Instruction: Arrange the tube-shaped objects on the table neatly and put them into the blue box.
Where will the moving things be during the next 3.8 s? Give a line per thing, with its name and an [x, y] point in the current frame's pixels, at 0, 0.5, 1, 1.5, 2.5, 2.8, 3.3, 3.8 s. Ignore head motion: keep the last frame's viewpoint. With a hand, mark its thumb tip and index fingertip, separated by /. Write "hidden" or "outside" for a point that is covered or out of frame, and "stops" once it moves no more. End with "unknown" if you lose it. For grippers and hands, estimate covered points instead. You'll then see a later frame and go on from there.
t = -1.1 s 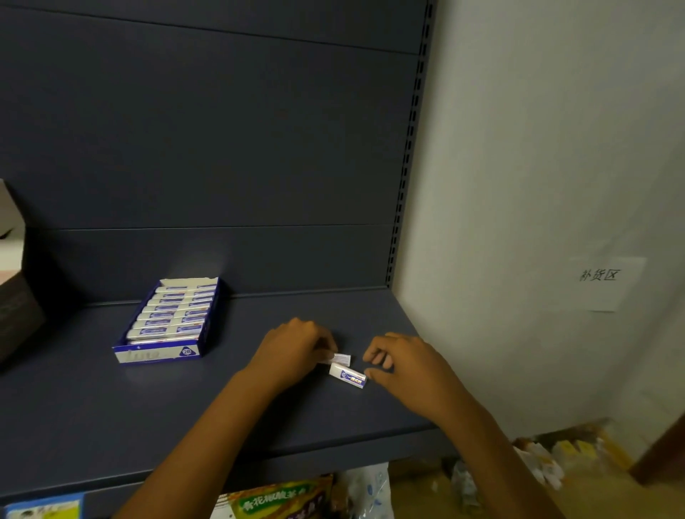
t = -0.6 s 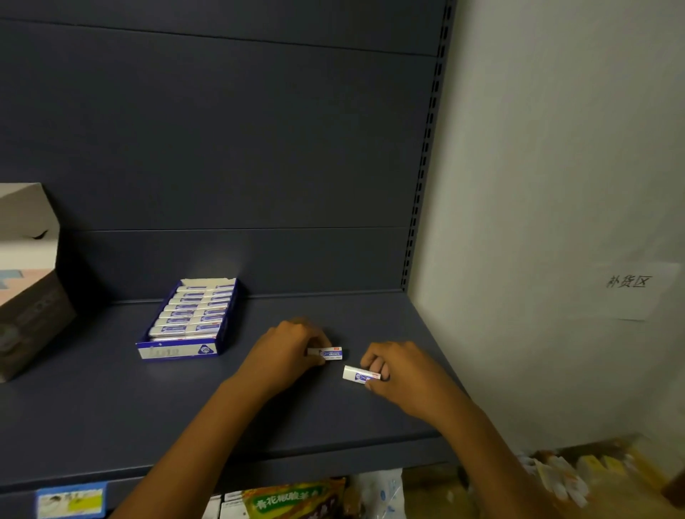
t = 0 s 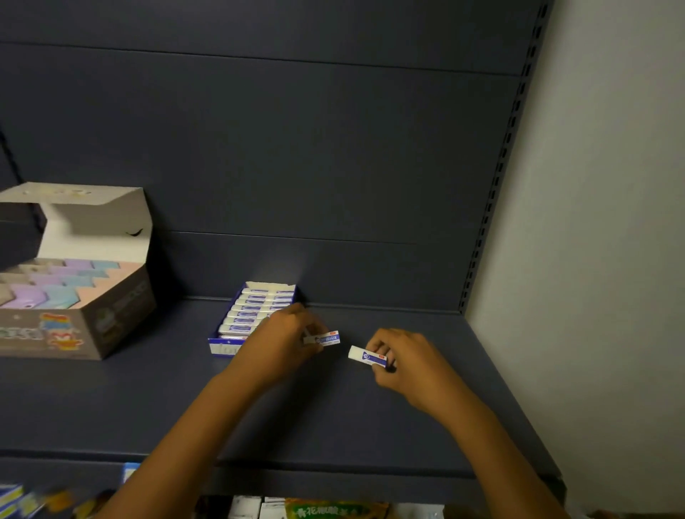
small white and blue tube-shaped pack: [322, 339] [251, 317] [235, 334] stops
small white and blue tube-shaped pack: [370, 357] [311, 330] [275, 321] [268, 327] [262, 334] stops
left hand: [321, 345]/[325, 328] [250, 317]/[258, 305] [226, 330]/[240, 320] [230, 327]/[241, 319] [230, 327]/[242, 317] [230, 327]/[242, 319] [237, 316]/[246, 304] [238, 311]/[244, 296]
right hand: [373, 366]/[369, 354] [314, 335]/[308, 326] [272, 326]/[273, 308] [264, 332]/[266, 314] [260, 332]/[265, 319] [258, 332]/[264, 321] [253, 321]/[263, 300] [260, 312]/[272, 295]

